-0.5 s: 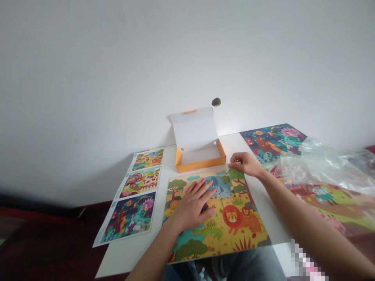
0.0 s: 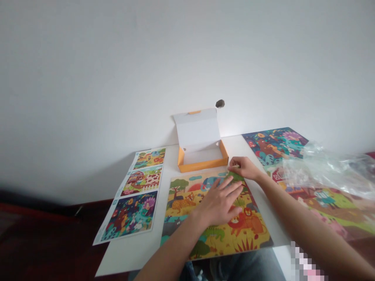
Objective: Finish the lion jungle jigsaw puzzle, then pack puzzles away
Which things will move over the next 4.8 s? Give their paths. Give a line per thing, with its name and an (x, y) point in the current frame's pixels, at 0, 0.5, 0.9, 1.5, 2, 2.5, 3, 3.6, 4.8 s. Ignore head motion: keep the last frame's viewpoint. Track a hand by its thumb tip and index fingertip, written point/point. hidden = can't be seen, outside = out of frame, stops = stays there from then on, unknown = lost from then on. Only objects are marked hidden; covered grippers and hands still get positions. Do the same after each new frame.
green treetop corner puzzle piece: (236, 174) (235, 172) (225, 171) (216, 172) (197, 144) (200, 159) (200, 159) (200, 159) hidden
tree trunk puzzle piece: hidden hidden (233, 186) (232, 189) (217, 156) (213, 157) (213, 157) (213, 157) hidden
lion face puzzle pieces: (235, 210) (235, 210) (235, 210) (235, 210) (235, 210) (235, 210) (230, 215) (216, 189) (202, 157)
yellow puzzle pieces with red plant: (245, 244) (245, 244) (245, 244) (245, 244) (245, 244) (245, 244) (245, 244) (245, 244) (221, 196)
left hand: (239, 209)/(243, 189) (237, 205)/(242, 194) (228, 182)/(224, 172) (220, 176)/(219, 175) (196, 149)/(193, 142) (200, 233)/(199, 203) (199, 228)/(199, 201) (197, 227)/(197, 202) (224, 248)/(219, 212)
right hand: (230, 168)/(232, 169) (231, 162)/(235, 165) (225, 162)/(228, 164) (232, 195)/(224, 176) (224, 157)/(225, 156) (240, 229)/(232, 200) (234, 213)/(234, 204) (218, 185)/(222, 189) (219, 188)/(231, 185)

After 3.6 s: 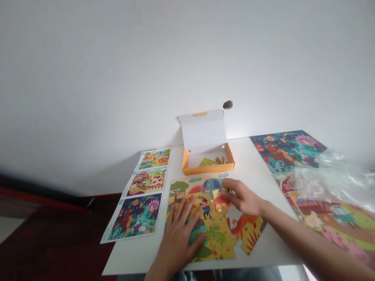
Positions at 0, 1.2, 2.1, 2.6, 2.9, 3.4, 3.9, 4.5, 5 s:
lion face puzzle pieces: (221, 200) (208, 162) hidden hidden hidden hidden hidden hidden hidden
yellow puzzle pieces with red plant: (250, 237) (228, 205) (214, 159) (214, 159) (214, 159) (214, 159) hidden hidden hidden
olive green puzzle piece: hidden hidden (244, 178) (216, 159) (216, 159) (216, 159) hidden hidden hidden
yellow grass puzzle pieces: (225, 246) (225, 246) (225, 246) (225, 246) (222, 234) (214, 209) (205, 156) (203, 159) (203, 159)
yellow jungle puzzle pieces: hidden hidden (222, 219) (218, 214) (221, 209) (222, 188) (224, 161) (214, 158) (214, 158)
left hand: (200, 234)/(201, 208) (227, 261)/(223, 221) (228, 263)/(218, 216) (223, 256)/(212, 211) (223, 248)/(213, 212) (210, 209)/(209, 206) (204, 162)/(198, 150) (207, 208)/(208, 190) (221, 214)/(215, 182)
right hand: (223, 194)/(227, 198) (224, 197)/(238, 194) (239, 178)/(246, 183) (220, 226)/(207, 205) (220, 220)/(217, 205) (219, 182)/(219, 179) (228, 168)/(235, 150) (231, 164)/(231, 151) (228, 209)/(217, 177)

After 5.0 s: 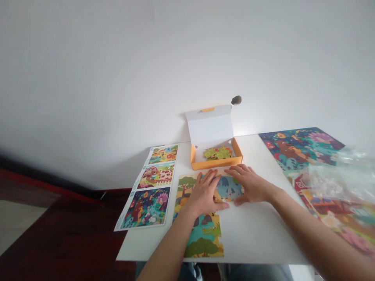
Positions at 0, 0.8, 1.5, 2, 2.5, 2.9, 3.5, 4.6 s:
blue elephant puzzle pieces: (229, 187) (230, 184) (230, 184) (215, 178) (204, 173) (205, 174) (204, 174) (195, 142)
left hand: (229, 209)/(222, 177) (228, 204)/(222, 175) (227, 203)/(223, 177) (216, 181)/(217, 182) (204, 173)/(202, 178) (205, 173)/(204, 176) (204, 173)/(204, 174) (205, 142)/(196, 131)
right hand: (236, 205)/(225, 172) (231, 177)/(230, 176) (233, 191)/(235, 184) (219, 184)/(217, 180) (223, 195)/(221, 171) (226, 179)/(226, 171) (227, 174)/(223, 167) (212, 206)/(211, 174)

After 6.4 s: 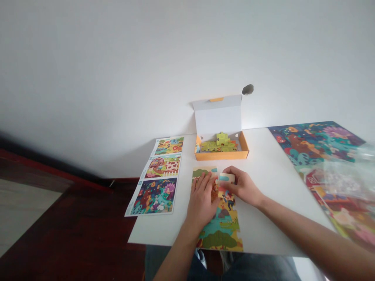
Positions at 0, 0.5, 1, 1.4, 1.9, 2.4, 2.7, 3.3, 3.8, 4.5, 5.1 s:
cloud and explorer puzzle pieces: (226, 180) (223, 194) (223, 197) (222, 194) (223, 188) (227, 184) (227, 182) (234, 168) (238, 146) (235, 141) (235, 141)
bunch of tree and hippo puzzle pieces: hidden hidden hidden hidden hidden hidden hidden (218, 230) (218, 230) (210, 212) (211, 202)
left hand: (217, 194)/(216, 177) (208, 188)/(213, 175) (207, 188)/(213, 175) (210, 190)/(213, 175) (205, 193)/(215, 191) (224, 214)/(221, 211) (224, 210)/(220, 210) (225, 168)/(223, 171) (213, 160)/(216, 162) (205, 164)/(208, 165) (212, 170)/(211, 163)
right hand: (222, 182)/(224, 177) (221, 206)/(220, 188) (219, 207)/(226, 194) (217, 201)/(226, 196) (217, 193)/(229, 191) (220, 184)/(233, 185) (220, 181)/(234, 184) (237, 158)/(237, 160) (238, 143)/(239, 140) (210, 229)/(203, 208) (210, 213)/(207, 202)

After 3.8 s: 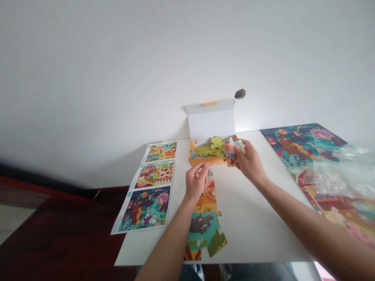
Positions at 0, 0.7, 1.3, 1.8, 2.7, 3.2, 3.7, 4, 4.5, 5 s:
bunch of tree and hippo puzzle pieces: (216, 241) (208, 222) (208, 211) (205, 191) (206, 193) (206, 186) (210, 178) (212, 179) stops
left hand: (209, 166)/(212, 167) (201, 170)/(204, 171) (208, 176)/(206, 168) (208, 175)/(207, 170) (203, 174)/(206, 169) (201, 174)/(205, 170) (205, 175)/(208, 176) (200, 174)/(205, 171) (200, 176)/(207, 178) (205, 178)/(205, 168)
right hand: (234, 148)/(235, 144) (209, 241)/(200, 218) (208, 223)/(205, 211) (209, 193)/(205, 187) (211, 201)/(204, 196) (212, 192)/(207, 188) (220, 179)/(211, 172) (215, 191)/(211, 175) (215, 187)/(211, 168) (218, 189)/(211, 167)

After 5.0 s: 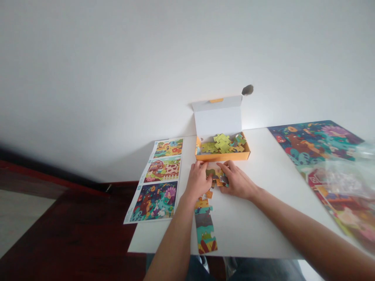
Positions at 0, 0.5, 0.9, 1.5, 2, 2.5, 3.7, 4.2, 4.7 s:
bunch of tree and hippo puzzle pieces: (217, 177) (217, 174) (217, 178) (214, 181) (215, 181) (215, 180) (221, 176) (223, 176) (204, 146)
left hand: (210, 174)/(211, 165) (210, 174)/(207, 170) (209, 177)/(216, 175) (210, 179)/(209, 176) (209, 175)/(208, 172) (209, 170)/(209, 163) (233, 183)/(231, 177) (233, 181)/(232, 178) (209, 140)/(205, 136)
right hand: (223, 185)/(216, 164) (219, 180)/(219, 157) (215, 183)/(216, 163) (212, 188)/(215, 169) (213, 187)/(215, 168) (214, 185)/(221, 173) (217, 193)/(219, 157) (222, 194)/(219, 165) (216, 261)/(191, 226)

